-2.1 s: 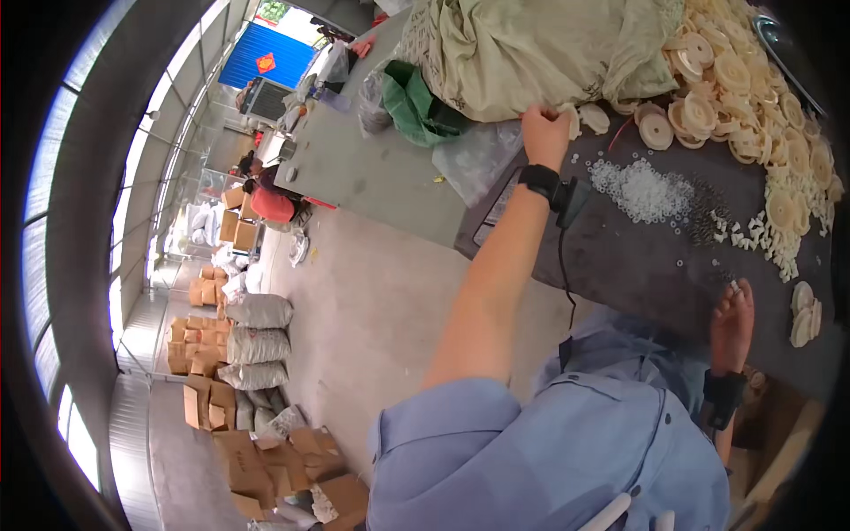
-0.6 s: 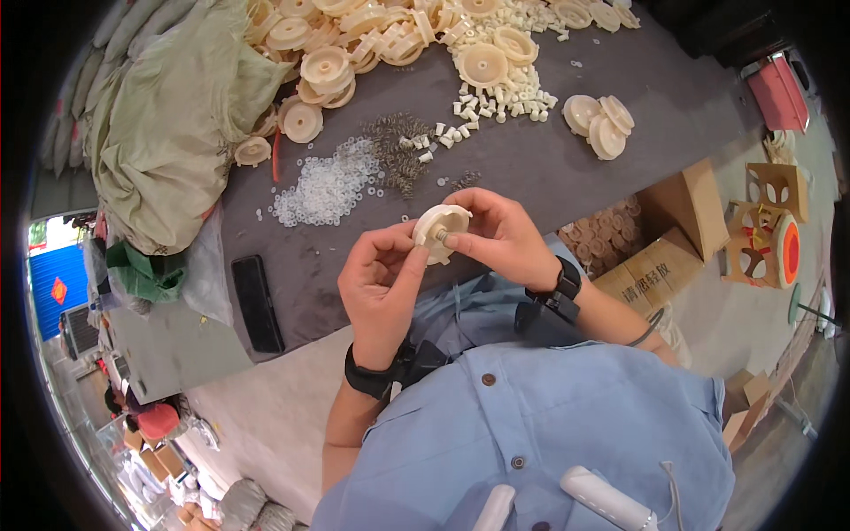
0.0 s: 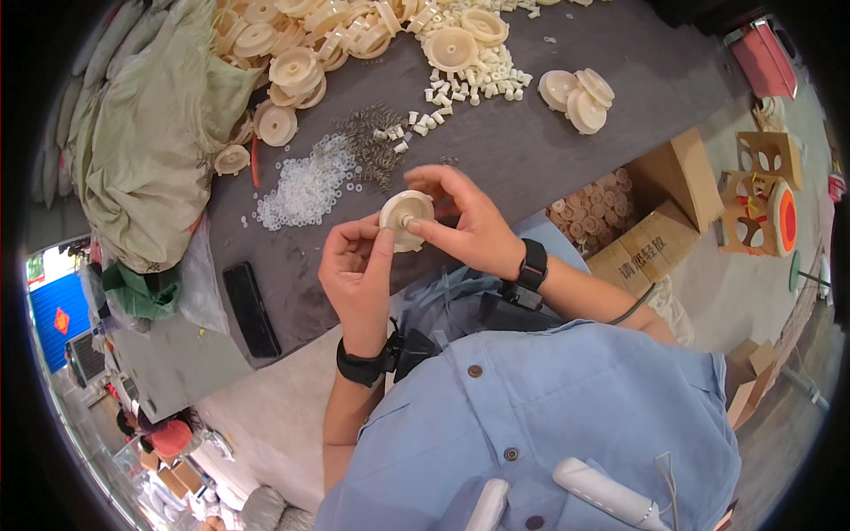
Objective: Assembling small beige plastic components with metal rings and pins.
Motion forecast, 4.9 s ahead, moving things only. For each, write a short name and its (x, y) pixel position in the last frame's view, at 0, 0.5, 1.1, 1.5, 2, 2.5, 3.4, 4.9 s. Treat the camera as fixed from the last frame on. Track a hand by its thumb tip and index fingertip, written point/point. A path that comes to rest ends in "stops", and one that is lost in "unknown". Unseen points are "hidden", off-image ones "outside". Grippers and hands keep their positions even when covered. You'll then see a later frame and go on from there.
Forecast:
beige plastic wheel-shaped cap: (406, 219) (406, 207) (417, 221) (404, 221) (403, 210) (409, 211) (423, 223) (442, 257)
left hand: (385, 233)/(376, 227) (385, 223)/(376, 217) (395, 237)/(385, 231) (380, 228)/(374, 224) (379, 221)/(371, 216) (387, 226)/(379, 220) (353, 191)/(351, 185) (414, 255)/(417, 242)
right hand: (416, 224)/(413, 180) (421, 220)/(412, 214) (423, 230)/(411, 199) (434, 231)/(410, 219) (425, 231)/(412, 220) (422, 225)/(421, 202) (424, 226)/(425, 209) (442, 260)/(436, 243)

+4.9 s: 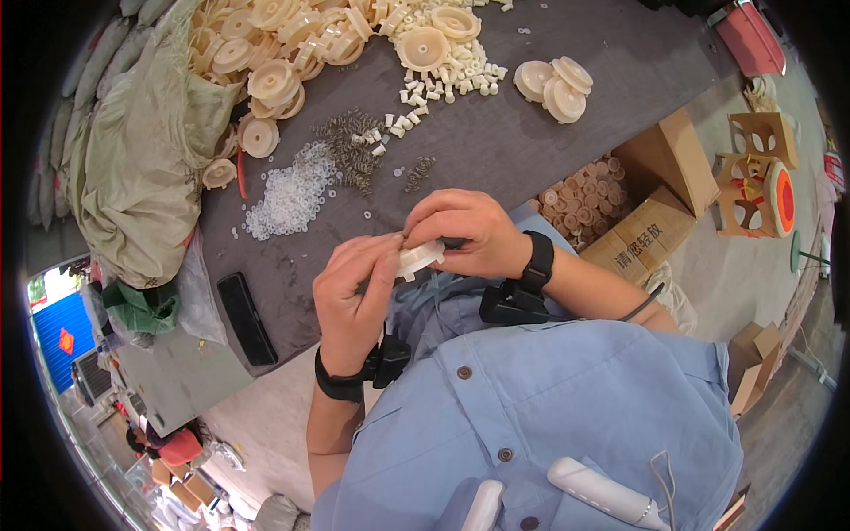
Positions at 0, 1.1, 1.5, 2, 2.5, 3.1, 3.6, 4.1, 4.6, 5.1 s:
beige plastic wheel-shaped cap: (420, 258) (428, 269) (429, 267) (432, 276) (429, 250) (488, 139) (496, 140) stops
small white plastic pin: hidden hidden hidden hidden hidden (376, 140) (413, 184) (437, 175) (432, 182) (425, 177)
left hand: (393, 258)/(396, 245) (408, 272)/(405, 263) (409, 272)/(404, 252) (414, 279)/(417, 269) (403, 263)/(406, 244) (375, 155)/(370, 147) (407, 194)/(405, 182) (403, 129)/(404, 116) (402, 199)/(398, 190) (405, 202)/(398, 190)
right hand: (424, 261)/(415, 244) (426, 269)/(425, 254) (429, 264)/(433, 249) (431, 273)/(436, 261) (447, 254)/(440, 244) (480, 169)/(475, 139) (416, 184)/(409, 180) (442, 178)/(432, 173) (433, 188)/(424, 179) (421, 188)/(418, 174)

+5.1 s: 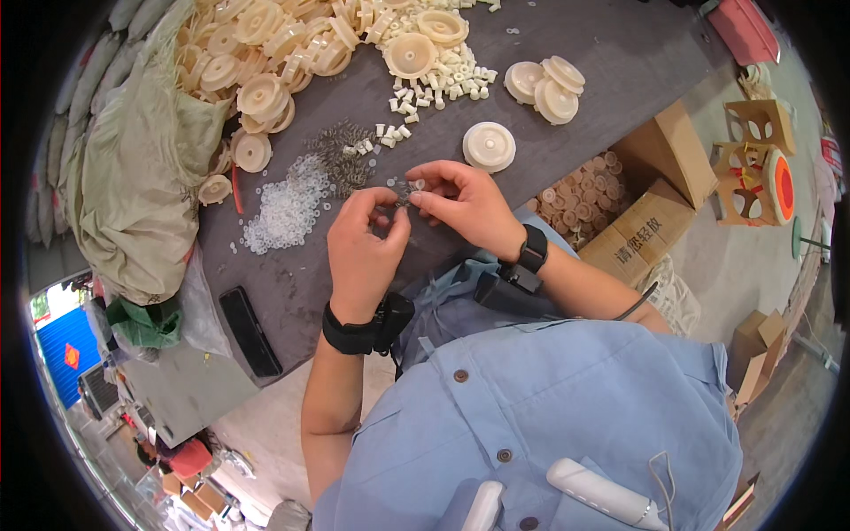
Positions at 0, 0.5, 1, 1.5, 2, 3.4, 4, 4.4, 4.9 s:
beige plastic wheel-shaped cap: (214, 190) (214, 190) (214, 190) (214, 190) (214, 190) (214, 190) (216, 189) (195, 223) (379, 218)
small white plastic pin: (418, 186) hidden hidden hidden hidden (395, 215) (405, 213) (410, 212) (384, 228)
small metal coil spring: (401, 200) (388, 196) (374, 196) (389, 201) (372, 203) (386, 214) hidden hidden hidden
left hand: (400, 213)/(392, 200) (386, 207)/(376, 200) (359, 196)/(370, 222) (364, 203)/(381, 208) (355, 203)/(378, 221) (374, 206)/(383, 211) (218, 186)/(200, 179) (187, 230)/(182, 235) (368, 235)/(354, 238)
right hand: (415, 197)/(411, 183) (409, 200)/(408, 194) (399, 207)/(397, 190) (408, 207)/(406, 194) (417, 188)/(412, 173) (408, 212)/(392, 210) (423, 215)/(422, 211) (415, 214)/(411, 205) (398, 237)/(382, 225)

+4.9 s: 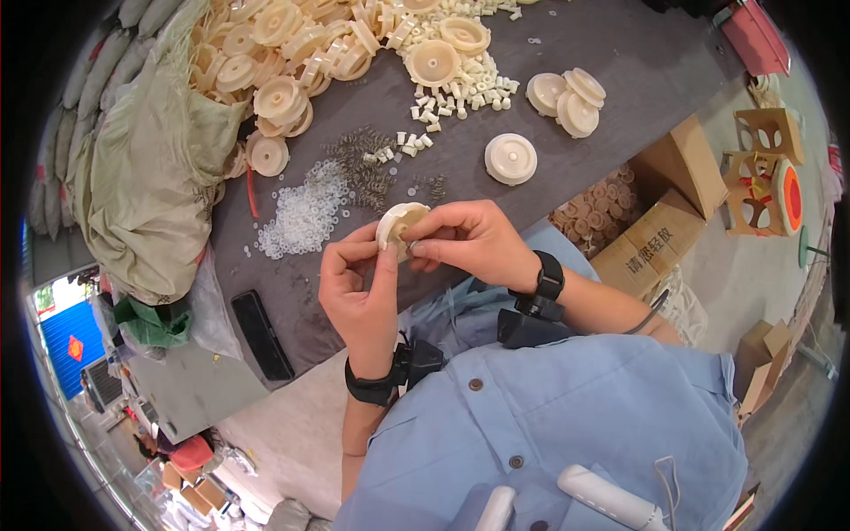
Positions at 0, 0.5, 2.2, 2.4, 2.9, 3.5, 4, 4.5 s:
beige plastic wheel-shaped cap: (402, 230) (419, 246) (427, 276) (433, 275) (454, 240) (560, 96) stops
small white plastic pin: (405, 239) (420, 249) hidden hidden hidden hidden hidden hidden
small white plastic pin: hidden hidden hidden hidden hidden hidden (416, 149) (423, 196)
left hand: (389, 247)/(375, 249) (399, 262)/(385, 262) (407, 279)/(410, 263) (408, 289)/(406, 274) (399, 255)/(400, 249) (399, 161)/(401, 141) (414, 196)/(413, 178) (404, 213)/(402, 198)
right hand: (420, 248)/(404, 236) (423, 254)/(412, 225) (439, 279)/(425, 262) (445, 276)/(430, 258) (475, 240)/(456, 226) (494, 145)/(482, 124) (425, 154)/(425, 143) (425, 203)/(420, 194)

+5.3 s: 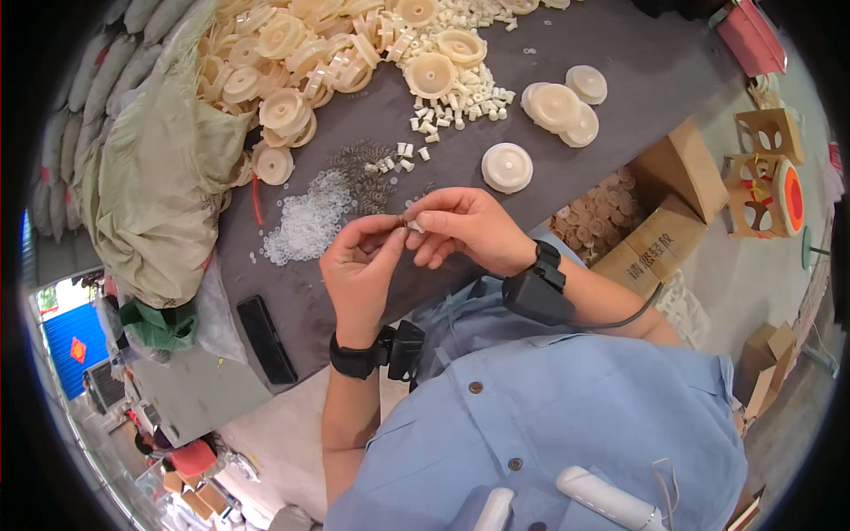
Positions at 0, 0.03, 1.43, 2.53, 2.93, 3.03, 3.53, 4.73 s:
beige plastic wheel-shaped cap: (274, 165) (274, 165) (385, 232) (420, 253) (416, 288) (416, 289) (420, 291) (516, 90)
small white plastic pin: (414, 226) (417, 226) (395, 239) hidden hidden hidden hidden hidden
small metal coil spring: (404, 223) (407, 224) (387, 236) hidden hidden hidden hidden hidden
left hand: (400, 235)/(396, 219) (400, 235)/(396, 220) (368, 258)/(366, 235) (333, 229)/(331, 226) (393, 273)/(393, 266) (395, 278)/(395, 270) (399, 283)/(403, 267) (264, 195)/(256, 182)
right hand: (423, 212)/(412, 218) (423, 212)/(413, 219) (407, 241)/(395, 233) (423, 256)/(415, 236) (429, 280)/(417, 267) (428, 285)/(413, 274) (439, 290)/(420, 274) (472, 143)/(468, 130)

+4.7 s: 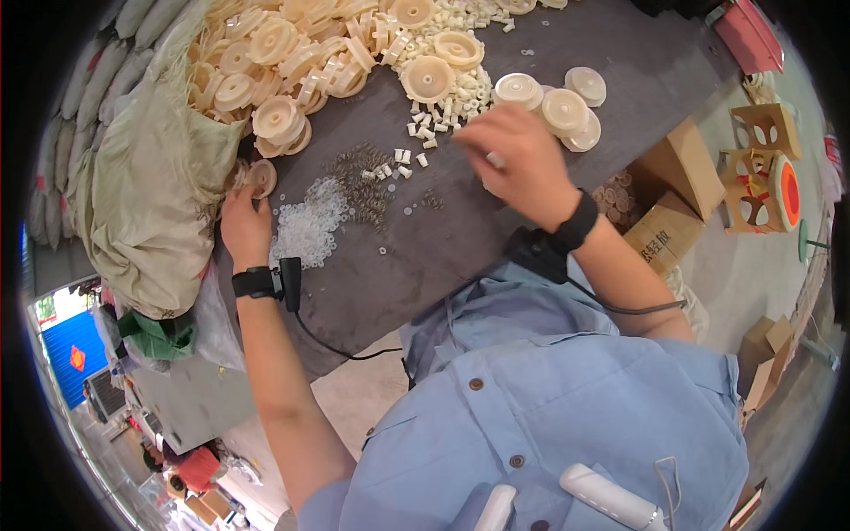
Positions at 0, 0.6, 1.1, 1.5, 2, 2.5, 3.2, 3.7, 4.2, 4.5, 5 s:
beige plastic wheel-shaped cap: (260, 178) (398, 269) (390, 263) (390, 263) (390, 263) (390, 263) (390, 263) (383, 254) (386, 256) (391, 258) (402, 267)
small white plastic pin: hidden (396, 168) (414, 213) (411, 224) (410, 224) (408, 223) (401, 250) (405, 242) (401, 262) (396, 271) (405, 267)
small metal coil spring: hidden hidden hidden hidden hidden (344, 210) (392, 249) hidden hidden hidden hidden
left hand: (261, 200)/(252, 187) (394, 298)/(399, 284) (346, 225)/(344, 215) (348, 211)/(343, 204) (342, 211)/(336, 204) (343, 219)/(335, 207) (389, 257)/(383, 242) (389, 264)/(366, 244) (376, 260)/(365, 254) (387, 268)/(374, 244) (397, 281)/(382, 250)
right hand: (475, 148)/(471, 135) (409, 175)/(412, 162) (417, 218)/(413, 208) (415, 226)/(410, 222) (420, 222)/(405, 220) (418, 221)/(405, 221) (412, 247)/(400, 246) (416, 240)/(407, 239) (407, 261)/(400, 258) (409, 267)/(400, 264) (407, 270)/(406, 246)

